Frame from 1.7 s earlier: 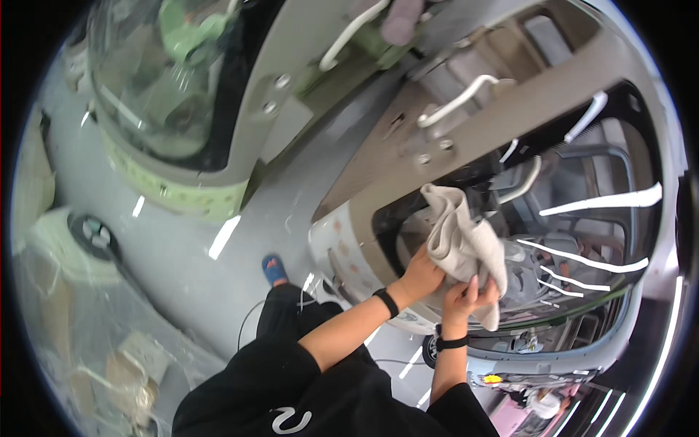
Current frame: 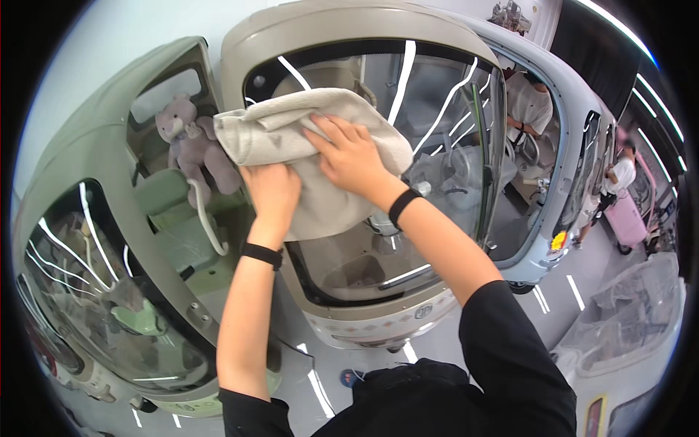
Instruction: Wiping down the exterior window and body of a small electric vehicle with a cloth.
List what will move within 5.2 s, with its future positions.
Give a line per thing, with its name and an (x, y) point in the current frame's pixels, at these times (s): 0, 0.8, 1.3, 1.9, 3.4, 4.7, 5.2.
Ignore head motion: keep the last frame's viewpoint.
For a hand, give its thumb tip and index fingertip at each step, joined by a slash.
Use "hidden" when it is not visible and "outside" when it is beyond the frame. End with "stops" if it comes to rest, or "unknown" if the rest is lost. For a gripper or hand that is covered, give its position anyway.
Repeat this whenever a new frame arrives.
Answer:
beige cleaning cloth: (315, 153) (361, 105) (378, 106) (374, 137) (293, 123) (284, 187) (303, 273)
left hand: (283, 162)/(276, 141) (346, 108)/(317, 71) (349, 109)/(323, 74) (337, 138)/(328, 108) (311, 147)/(289, 116) (304, 210)/(270, 198) (338, 296)/(308, 302)
right hand: (324, 155)/(307, 131) (403, 98)/(400, 69) (403, 104)/(398, 77) (396, 134)/(388, 107) (313, 124)/(293, 95) (296, 195)/(275, 163) (304, 259)/(272, 241)

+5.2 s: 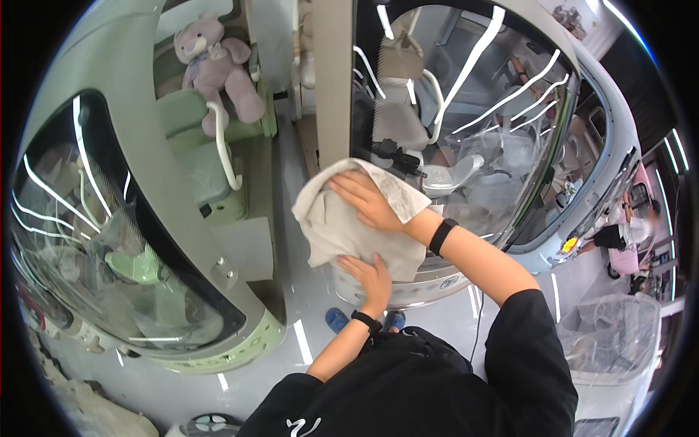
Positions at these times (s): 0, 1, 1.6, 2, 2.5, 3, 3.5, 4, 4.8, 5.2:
beige cleaning cloth: (352, 224) (471, 53) (477, 65) (481, 101) (476, 137) (447, 150) (448, 91) (505, 63) (521, 114) (501, 155)
left hand: (377, 253)/(342, 253) (514, 108)/(535, 70) (391, 6)/(376, 0) (273, 20)/outside (420, 101)/(398, 57) (434, 171)/(449, 138) (455, 103)/(460, 59) (520, 60)/(532, 39) (546, 133)/(553, 120) (531, 179)/(540, 165)
right hand: (364, 211)/(334, 185) (503, 63)/(509, 41) (520, 84)/(522, 58) (538, 136)/(547, 113) (537, 130)/(528, 139) (484, 149)/(493, 114) (497, 97)/(503, 70) (542, 82)/(547, 71) (534, 146)/(538, 134) (511, 190)/(521, 177)

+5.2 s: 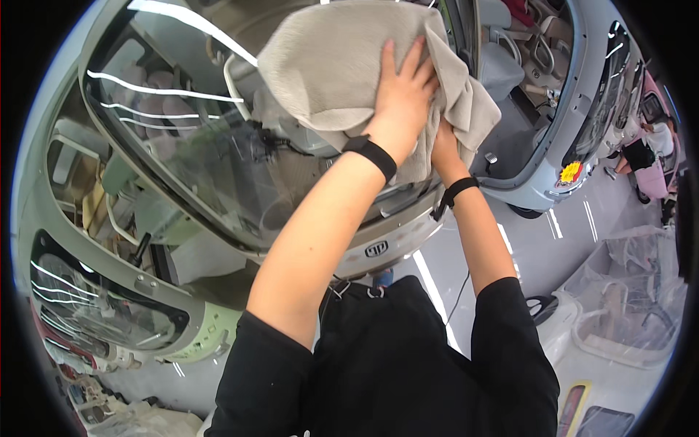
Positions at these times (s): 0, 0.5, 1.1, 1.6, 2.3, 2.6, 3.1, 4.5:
beige cleaning cloth: (377, 82) (378, 188) (278, 249) (256, 179) outside outside (362, 98) (348, 42)
left hand: (428, 97)/(438, 71) (397, 208)/(408, 190) (284, 265)/(284, 251) (222, 184)/(216, 167) outside outside (458, 114)/(465, 99) (306, 61)/(239, 37)
right hand: (422, 120)/(436, 97) (392, 209)/(404, 197) (296, 281)/(297, 262) (269, 197)/(270, 166) outside (421, 14)/outside (449, 127)/(457, 113) (415, 20)/(406, 0)

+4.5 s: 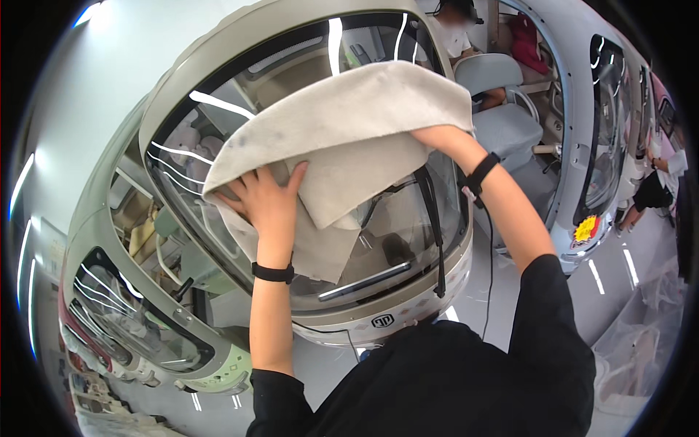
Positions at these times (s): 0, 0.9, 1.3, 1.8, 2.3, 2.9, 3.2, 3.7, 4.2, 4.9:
beige cleaning cloth: (339, 147) (383, 126) (398, 216) (404, 249) (404, 179) (352, 105) (286, 124) (206, 201) (214, 162) (274, 177)
left hand: (306, 167)/(256, 148) (426, 90)/(432, 61) (451, 238)/(457, 212) (441, 263)/(443, 233) (428, 173)/(415, 133) (311, 108)/(297, 86) (273, 157)/(236, 129) (223, 223)/(187, 217) (239, 160)/(201, 139) (292, 142)/(274, 100)
right hand: (395, 115)/(389, 95) (438, 135)/(435, 126) (441, 257)/(443, 236) (432, 270)/(438, 244) (413, 191)/(412, 148) (352, 91)/(343, 62) (260, 103)/(261, 91) (191, 203)/(193, 190) (204, 132)/(199, 103) (306, 114)/(302, 93)

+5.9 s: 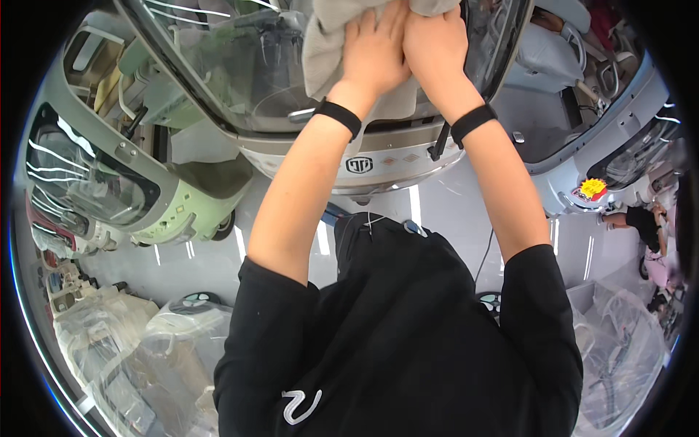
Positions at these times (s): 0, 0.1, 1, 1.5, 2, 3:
beige cleaning cloth: (366, 44) (376, 55) (355, 59) (263, 75) (267, 87) (279, 80)
left hand: (413, 39)/outside (416, 56)/(408, 15) (338, 93)/(366, 63) (245, 73)/(251, 44) (245, 73)/(249, 49) (265, 91)/(267, 81)
right hand: (413, 7)/outside (421, 35)/(424, 22) (374, 63)/(376, 40) (294, 53)/(285, 22) (293, 65)/(296, 44) (293, 114)/(302, 111)

